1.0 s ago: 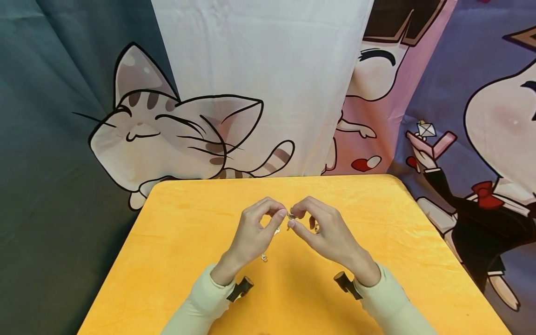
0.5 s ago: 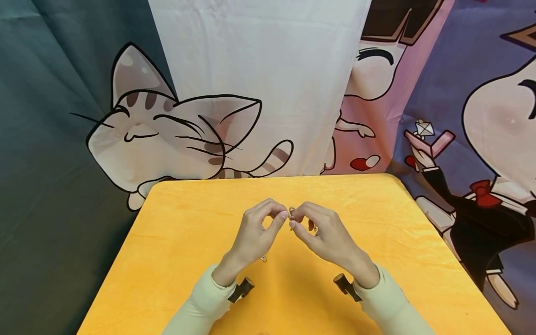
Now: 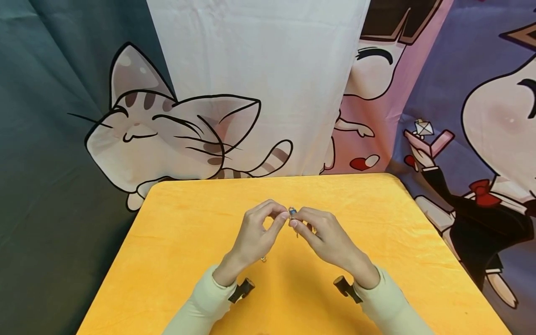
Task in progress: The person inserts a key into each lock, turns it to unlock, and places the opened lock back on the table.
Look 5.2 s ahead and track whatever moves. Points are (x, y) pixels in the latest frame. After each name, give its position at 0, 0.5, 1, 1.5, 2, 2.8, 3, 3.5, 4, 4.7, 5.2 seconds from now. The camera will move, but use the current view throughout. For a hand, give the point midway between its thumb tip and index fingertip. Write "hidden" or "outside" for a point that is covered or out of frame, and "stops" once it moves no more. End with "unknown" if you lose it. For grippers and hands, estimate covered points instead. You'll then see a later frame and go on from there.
small blue padlock: (292, 212) (292, 212) (292, 212) (292, 212) (292, 212) (295, 213) (296, 213) (297, 210) (302, 207) (305, 195) (302, 189)
silver keys for the small blue padlock: (292, 221) (302, 217) (311, 215) (314, 215) (316, 216) (316, 216) (317, 216) (318, 215) (320, 215) stops
left hand: (289, 218) (284, 201) (293, 195) (298, 197) (297, 205) (295, 213) (296, 213) (299, 213) (303, 211) (308, 197) (305, 192)
right hand: (291, 227) (301, 223) (310, 222) (315, 222) (317, 223) (317, 223) (318, 223) (319, 223) (321, 222) (321, 221) (321, 217)

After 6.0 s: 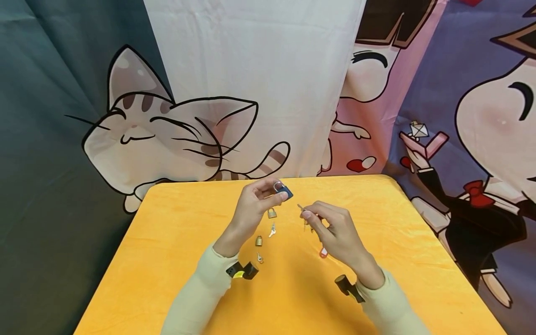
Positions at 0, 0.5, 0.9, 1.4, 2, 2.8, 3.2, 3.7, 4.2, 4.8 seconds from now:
small blue padlock: (285, 192) (274, 202) (272, 208) (276, 212) (280, 216) (281, 215) (281, 216) (282, 218) (278, 212) (283, 215)
silver keys for the small blue padlock: (302, 212) (289, 217) (284, 222) (287, 226) (286, 234) (285, 233) (286, 234) (284, 237) hidden hidden
left hand: (286, 193) (276, 203) (273, 209) (277, 214) (282, 218) (282, 220) (284, 222) (284, 222) (279, 218) (284, 220)
right hand: (302, 218) (289, 223) (283, 227) (285, 229) (285, 233) (286, 234) (286, 235) (284, 236) (289, 223) (292, 218)

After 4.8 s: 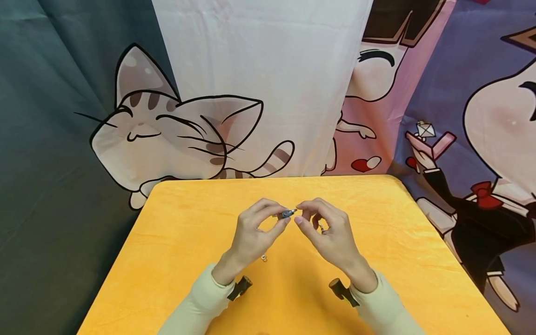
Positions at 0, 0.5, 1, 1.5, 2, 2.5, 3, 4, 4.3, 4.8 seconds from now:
small blue padlock: (287, 213) (290, 216) (293, 214) (293, 214) (291, 213) (285, 212) (291, 210) (305, 214) stops
silver keys for the small blue padlock: hidden hidden hidden hidden hidden (285, 227) (291, 224) (305, 222) stops
left hand: (289, 218) (292, 219) (291, 217) (292, 216) (289, 216) (287, 216) (292, 214) (304, 215) (304, 216) (300, 217)
right hand: (297, 216) (296, 217) (302, 215) (306, 219) (306, 208) (309, 208) (319, 212) (320, 217) stops

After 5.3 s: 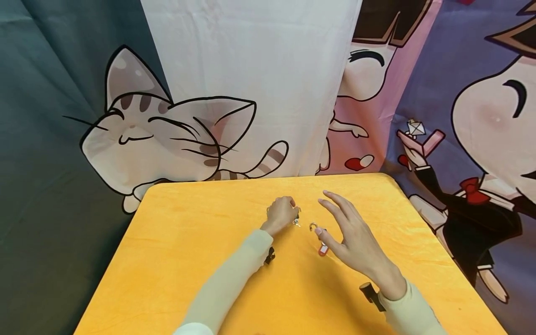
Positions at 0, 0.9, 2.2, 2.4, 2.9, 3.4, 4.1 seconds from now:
left hand: (295, 209) (290, 197) (259, 204) (258, 204) (257, 206) (258, 212) (261, 219)
right hand: (318, 216) (317, 208) (290, 194) (283, 194) (275, 202) (271, 214) (271, 228)

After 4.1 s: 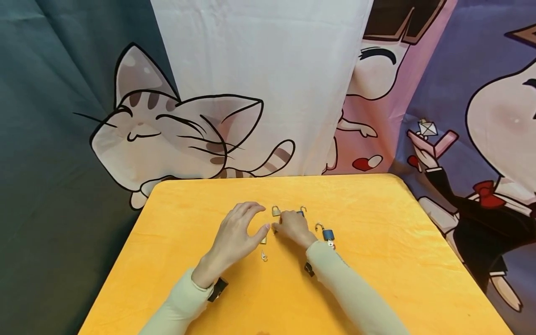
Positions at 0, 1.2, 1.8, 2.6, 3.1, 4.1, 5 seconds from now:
silver keys for the brass padlock: (275, 229) (279, 227) (283, 219) (281, 202) (287, 198) (283, 217) (282, 218)
left hand: (267, 219) (266, 220) (263, 218) (259, 213) (258, 208) (281, 216) (280, 216)
right hand: (276, 228) (280, 230) (283, 219) (284, 205) (291, 204) (288, 222) (283, 223)

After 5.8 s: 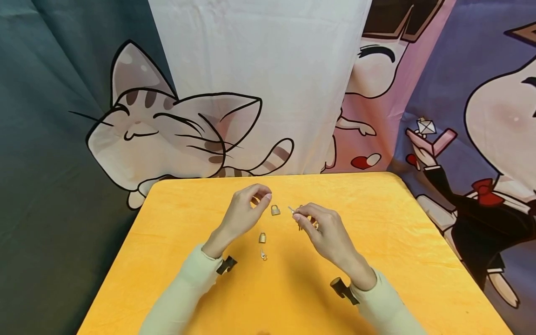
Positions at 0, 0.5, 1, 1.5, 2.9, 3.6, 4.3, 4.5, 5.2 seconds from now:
brass padlock: (275, 210) (275, 210) (275, 210) (275, 210) (278, 208) (278, 209) (282, 204) (283, 201) (287, 194)
silver keys for the brass padlock: (294, 213) (300, 212) (301, 211) (303, 212) (304, 214) (305, 213) (306, 213) (308, 213) (311, 207)
left hand: (271, 196) (270, 196) (273, 199) (274, 204) (278, 210) (278, 216) (282, 209) (284, 206) (288, 197)
right hand: (294, 219) (300, 218) (302, 218) (303, 219) (304, 221) (305, 221) (307, 219) (308, 219) (311, 214)

